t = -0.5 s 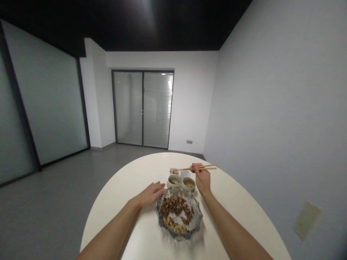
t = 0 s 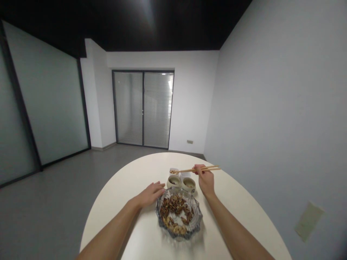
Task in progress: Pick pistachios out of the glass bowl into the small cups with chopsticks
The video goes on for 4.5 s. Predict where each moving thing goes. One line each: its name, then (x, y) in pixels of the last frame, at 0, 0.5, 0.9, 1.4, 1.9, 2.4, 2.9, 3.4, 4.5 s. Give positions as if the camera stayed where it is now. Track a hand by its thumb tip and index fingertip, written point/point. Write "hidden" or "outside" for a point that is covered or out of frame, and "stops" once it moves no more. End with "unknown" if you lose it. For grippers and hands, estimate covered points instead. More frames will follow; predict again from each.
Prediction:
pair of wooden chopsticks: (197, 170) (193, 194) (191, 197) (196, 191) (194, 167) (198, 170) (191, 196) (193, 194) (211, 181)
right hand: (197, 164)/(193, 169) (193, 182)/(190, 191) (186, 188)/(186, 198) (194, 182)/(192, 190) (191, 162)/(189, 167) (195, 164)/(192, 169) (184, 187)/(186, 194) (190, 184)/(190, 191) (209, 173)/(207, 179)

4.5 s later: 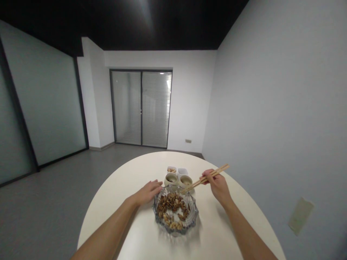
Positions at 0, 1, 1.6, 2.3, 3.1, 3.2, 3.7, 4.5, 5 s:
pair of wooden chopsticks: (206, 178) (209, 177) (207, 185) (203, 191) (204, 194) (204, 193) (212, 187) (210, 190) (204, 195)
right hand: (205, 170)/(203, 176) (206, 169)/(205, 174) (202, 180)/(200, 185) (194, 186)/(196, 191) (204, 182)/(201, 195) (205, 182)/(201, 193) (213, 178)/(205, 185) (213, 180)/(205, 188) (206, 182)/(201, 194)

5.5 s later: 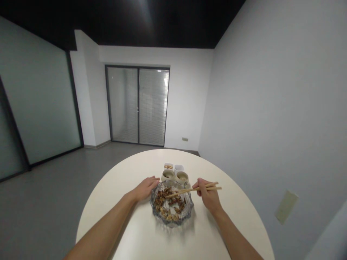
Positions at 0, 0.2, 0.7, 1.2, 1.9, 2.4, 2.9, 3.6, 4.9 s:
pair of wooden chopsticks: (194, 190) (195, 189) (195, 191) (197, 189) (197, 191) (198, 188) (204, 180) (202, 176) (197, 187)
right hand: (196, 179)/(192, 189) (198, 178)/(193, 188) (196, 179)/(192, 190) (200, 177)/(195, 188) (200, 177)/(198, 189) (203, 175)/(198, 186) (211, 171)/(203, 179) (203, 169)/(199, 176) (200, 176)/(194, 186)

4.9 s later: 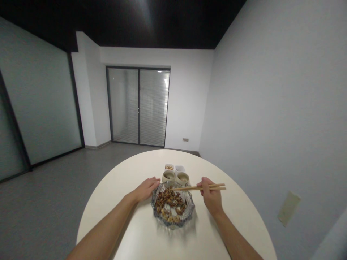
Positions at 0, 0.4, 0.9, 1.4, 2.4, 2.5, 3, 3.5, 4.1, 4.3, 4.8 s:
pair of wooden chopsticks: (198, 188) (204, 184) (205, 178) (209, 182) (192, 196) (191, 195) (203, 186) (206, 179) (206, 180) (208, 189) (201, 194)
right hand: (202, 177)/(196, 188) (212, 174)/(203, 182) (210, 171)/(203, 176) (214, 173)/(205, 180) (193, 186)/(189, 199) (193, 186)/(189, 199) (208, 178)/(199, 185) (209, 173)/(201, 177) (211, 173)/(201, 179) (214, 178)/(204, 189) (206, 181)/(200, 194)

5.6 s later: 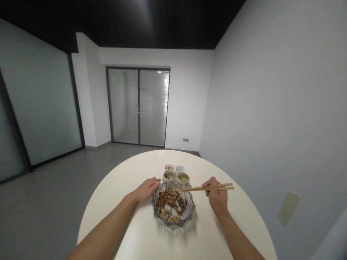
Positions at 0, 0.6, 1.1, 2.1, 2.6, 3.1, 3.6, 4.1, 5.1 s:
pair of wooden chopsticks: (206, 188) (205, 186) (209, 183) (201, 179) (200, 186) (192, 191) (186, 191) (187, 190) (206, 180)
right hand: (212, 177)/(203, 188) (215, 177)/(204, 185) (219, 175)/(206, 181) (203, 173)/(196, 177) (209, 176)/(198, 186) (197, 181)/(189, 191) (191, 183)/(185, 192) (192, 180)/(186, 190) (211, 174)/(202, 177)

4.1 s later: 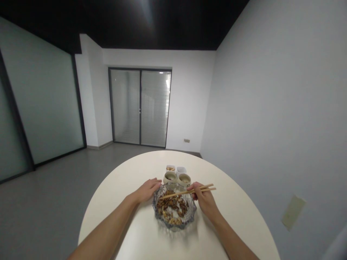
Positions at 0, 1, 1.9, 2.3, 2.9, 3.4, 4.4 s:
pair of wooden chopsticks: (188, 192) (208, 182) (211, 183) (197, 191) (195, 192) (198, 189) (206, 182)
right hand: (194, 182)/(187, 192) (213, 176)/(204, 179) (214, 176)/(204, 180) (203, 181)/(195, 191) (199, 182)/(192, 192) (203, 180)/(195, 190) (208, 176)/(200, 180)

